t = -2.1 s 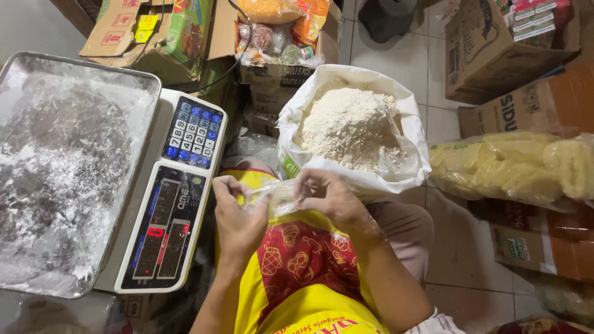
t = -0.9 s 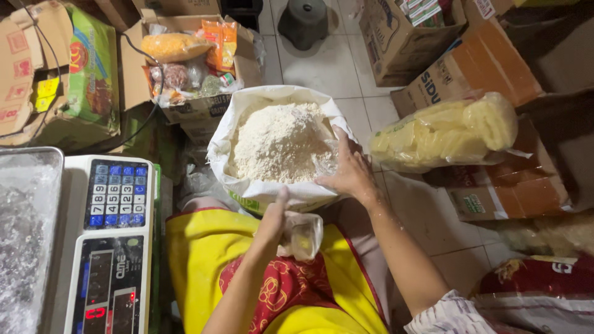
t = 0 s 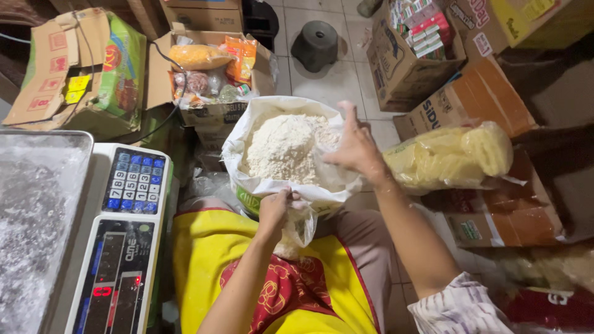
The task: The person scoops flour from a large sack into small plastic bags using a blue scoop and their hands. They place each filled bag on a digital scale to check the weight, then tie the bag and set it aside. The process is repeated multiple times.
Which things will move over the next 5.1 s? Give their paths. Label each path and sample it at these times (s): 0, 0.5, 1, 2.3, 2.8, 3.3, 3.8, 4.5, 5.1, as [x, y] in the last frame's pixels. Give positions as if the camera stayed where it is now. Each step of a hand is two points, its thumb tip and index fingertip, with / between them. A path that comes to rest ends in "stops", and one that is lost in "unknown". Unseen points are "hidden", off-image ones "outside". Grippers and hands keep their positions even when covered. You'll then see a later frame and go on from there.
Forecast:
small clear plastic bag: [297, 230] [299, 235] [302, 241] [293, 215] [263, 215] [259, 215] [254, 205] [271, 131] [283, 142]
translucent plastic scoop: [329, 139] [329, 113] [313, 131] [327, 125] [313, 125] [306, 153] [312, 158] [320, 141] [333, 83]
left hand: [286, 189]/[297, 198] [286, 198]/[297, 210] [302, 198]/[303, 205] [280, 206]/[283, 187] [244, 206]/[257, 196] [242, 214]/[253, 193] [251, 199]/[251, 181] [253, 121]/[264, 91] [290, 104]/[302, 95]
right hand: [328, 160]/[344, 107] [317, 143]/[279, 114] [323, 139]/[298, 120] [334, 98]/[348, 100] [321, 152]/[324, 104] [306, 177]/[308, 133] [319, 162]/[322, 135] [348, 128]/[337, 123] [362, 64]/[359, 47]

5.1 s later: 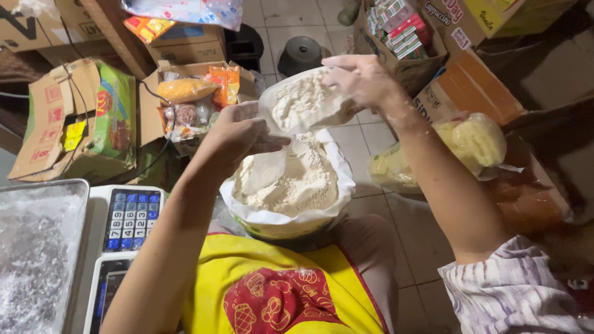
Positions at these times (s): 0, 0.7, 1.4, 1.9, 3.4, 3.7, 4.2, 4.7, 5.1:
small clear plastic bag: [264, 162] [282, 151] [283, 152] [283, 155] [85, 240] outside outside outside outside
translucent plastic scoop: [304, 100] [298, 83] [302, 79] [298, 80] hidden hidden hidden hidden hidden
left hand: [264, 126]/[277, 115] [277, 125]/[291, 111] [277, 128]/[291, 106] [274, 131]/[289, 105] outside outside outside outside outside
right hand: [328, 79]/[325, 62] [288, 105]/[294, 47] [291, 104]/[292, 49] [288, 108]/[288, 46] outside outside outside outside outside

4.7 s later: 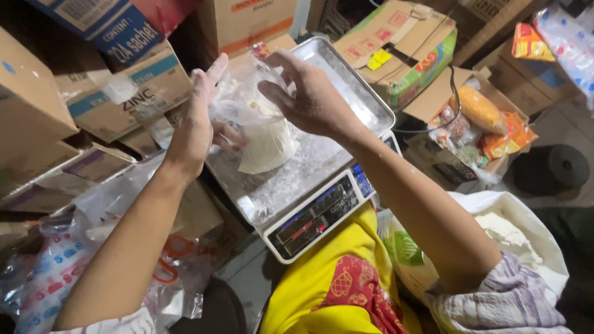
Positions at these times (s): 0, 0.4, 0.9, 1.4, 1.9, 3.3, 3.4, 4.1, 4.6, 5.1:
translucent plastic scoop: hidden hidden hidden hidden [508, 285] [508, 285] [508, 277] [488, 271] [508, 281] [525, 276]
left hand: [194, 78]/[220, 62] [265, 154]/[234, 115] [279, 156]/[261, 126] [279, 163]/[238, 115] [283, 200]/[269, 175] [454, 256]/[438, 224] [447, 255]/[426, 225] [442, 258]/[443, 237] [450, 264]/[448, 238] [459, 284]/[461, 257]
right hand: [257, 88]/[262, 60] [263, 99]/[262, 78] [284, 89]/[279, 64] [286, 103]/[296, 71] [332, 158]/[328, 146] [499, 284]/[558, 278] [507, 291]/[556, 279] [477, 279]/[517, 266] [541, 291]/[540, 273] [559, 295]/[558, 279]

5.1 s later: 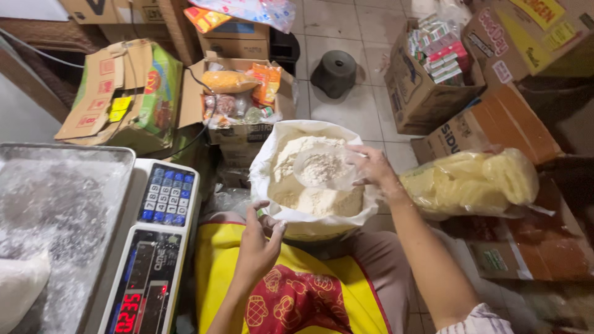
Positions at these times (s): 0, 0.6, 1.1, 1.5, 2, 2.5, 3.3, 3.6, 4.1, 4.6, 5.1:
small clear plastic bag: [20, 288] [20, 288] [17, 273] [19, 274] [17, 280] [11, 284] outside stops
translucent plastic scoop: [327, 167] [204, 147] outside outside outside outside [168, 168] [289, 162] [337, 133] [317, 158] [312, 156]
left hand: [281, 222]/[268, 203] [5, 306]/outside outside outside outside outside [69, 325]/[50, 311] [221, 263]/[215, 248] [281, 246]/[278, 230] [260, 252]/[255, 239] [270, 205]/[277, 210]
right hand: [350, 159]/[346, 147] [223, 112]/[209, 102] outside outside outside outside [165, 139]/[159, 138] [291, 136]/[284, 130] [331, 142]/[368, 100] [310, 192]/[302, 154] [276, 174]/[281, 176]

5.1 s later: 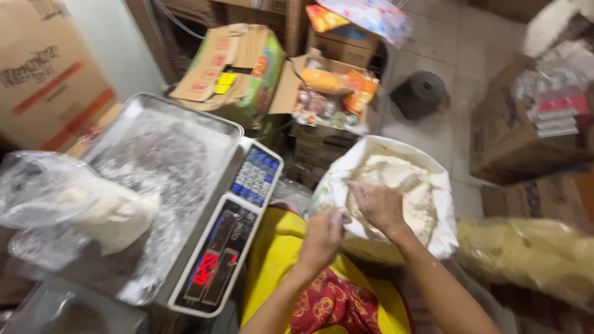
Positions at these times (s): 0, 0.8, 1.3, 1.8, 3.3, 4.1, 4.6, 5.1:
small clear plastic bag: [88, 204] [96, 212] [118, 206] [111, 210] [90, 191] [90, 191] [90, 191] [110, 190]
translucent plastic scoop: [390, 181] [368, 193] stops
left hand: [343, 216]/[347, 223] [101, 235]/[2, 238] [125, 209]/[41, 197] [125, 214]/[43, 201] [335, 170]/[343, 162] [332, 182]/[328, 173] [69, 222]/[22, 232] [108, 142]/[96, 159]
right hand: [352, 187]/[355, 190] [56, 185]/[39, 189] [111, 190]/[113, 187] [87, 196]/[95, 191] [402, 177]/[392, 162] [371, 166]/[380, 167] [140, 165]/[135, 144] [97, 140]/[105, 113]

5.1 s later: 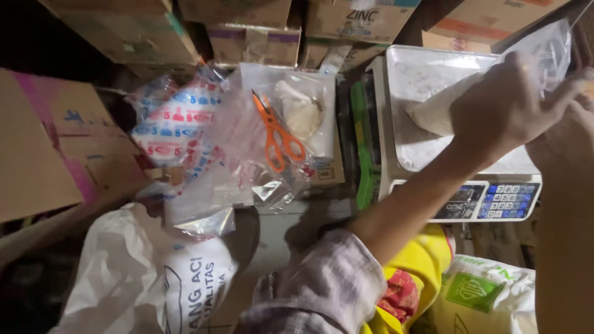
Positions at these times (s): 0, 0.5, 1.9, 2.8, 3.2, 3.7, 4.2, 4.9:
small clear plastic bag: [469, 97] [502, 78] [493, 239] outside [532, 266] [474, 271] [454, 257] [438, 258]
left hand: [571, 86]/[520, 78] [520, 46]/[517, 30] [542, 239]/[552, 245] outside [593, 282]/[592, 279] [501, 290]/[507, 284] [466, 265]/[474, 260] [464, 257]/[464, 241]
right hand: [537, 68]/[581, 62] outside [570, 248]/outside outside outside [488, 275]/[481, 270] [458, 268]/[467, 266] [453, 267]/[453, 262]

